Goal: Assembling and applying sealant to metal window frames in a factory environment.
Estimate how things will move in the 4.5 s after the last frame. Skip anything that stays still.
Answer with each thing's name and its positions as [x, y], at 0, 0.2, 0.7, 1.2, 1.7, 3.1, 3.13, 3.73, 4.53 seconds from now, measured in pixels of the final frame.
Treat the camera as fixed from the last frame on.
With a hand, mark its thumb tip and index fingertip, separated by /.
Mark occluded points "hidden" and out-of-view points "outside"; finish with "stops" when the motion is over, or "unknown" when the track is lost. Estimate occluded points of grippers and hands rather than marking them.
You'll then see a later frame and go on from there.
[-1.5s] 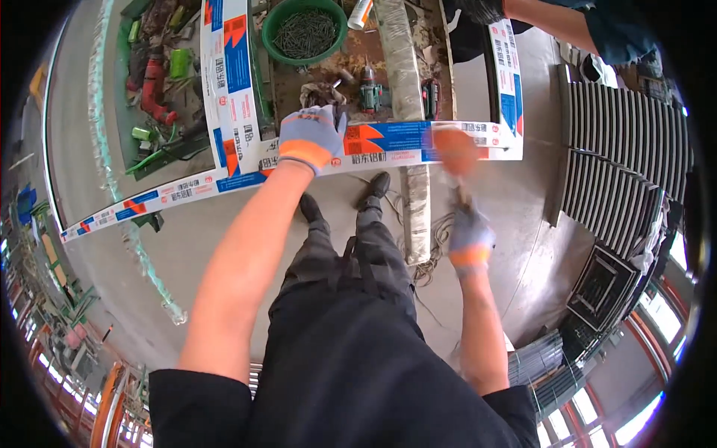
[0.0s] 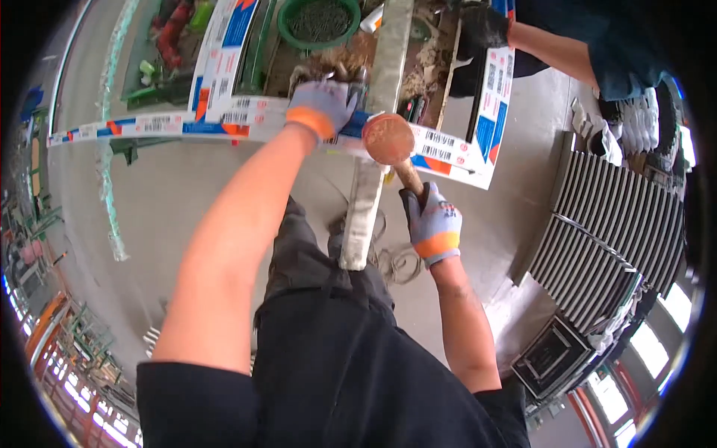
orange mallet with wooden handle: [395, 151] [437, 160] [439, 160] [573, 163] [440, 161] [515, 243] [519, 239] [514, 175] [526, 88]
small metal window sash with printed protective film: [358, 45] [354, 43] [368, 42] [360, 45] [373, 46] [386, 3] [388, 2] outside outside
left hand: [354, 91]/[335, 93] [345, 96]/[330, 97] [359, 90]/[342, 94] [375, 96]/[356, 98] [372, 99]/[355, 99] [350, 92]/[332, 91] [351, 92]/[334, 92] [357, 98]/[344, 99] [365, 120]/[357, 112]
right hand: [410, 191]/[424, 193] [429, 200]/[437, 205] [433, 199]/[442, 201] [529, 215]/[513, 208] [444, 209]/[452, 213] [504, 267]/[503, 276] [509, 261]/[508, 270] [521, 209]/[528, 211] [556, 119]/[549, 105]

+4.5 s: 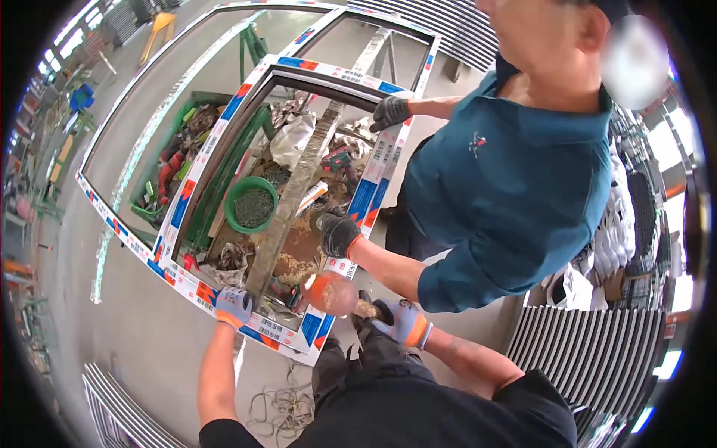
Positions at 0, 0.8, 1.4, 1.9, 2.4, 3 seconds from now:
orange mallet with wooden handle: [342, 298] [266, 197] [347, 117] [339, 112] [355, 121] [316, 131]
small metal window sash with printed protective film: [286, 202] [272, 216] [276, 210] [278, 210] [275, 211] [280, 220]
left hand: [249, 300]/[244, 294] [261, 295]/[253, 295] [262, 308]/[253, 309] [264, 311]/[253, 310] stops
right hand: [368, 324]/[375, 309] [309, 172]/[312, 161] [350, 196]/[358, 188] [335, 242]/[344, 236] [371, 101]/[376, 90] [338, 96]/[348, 91]

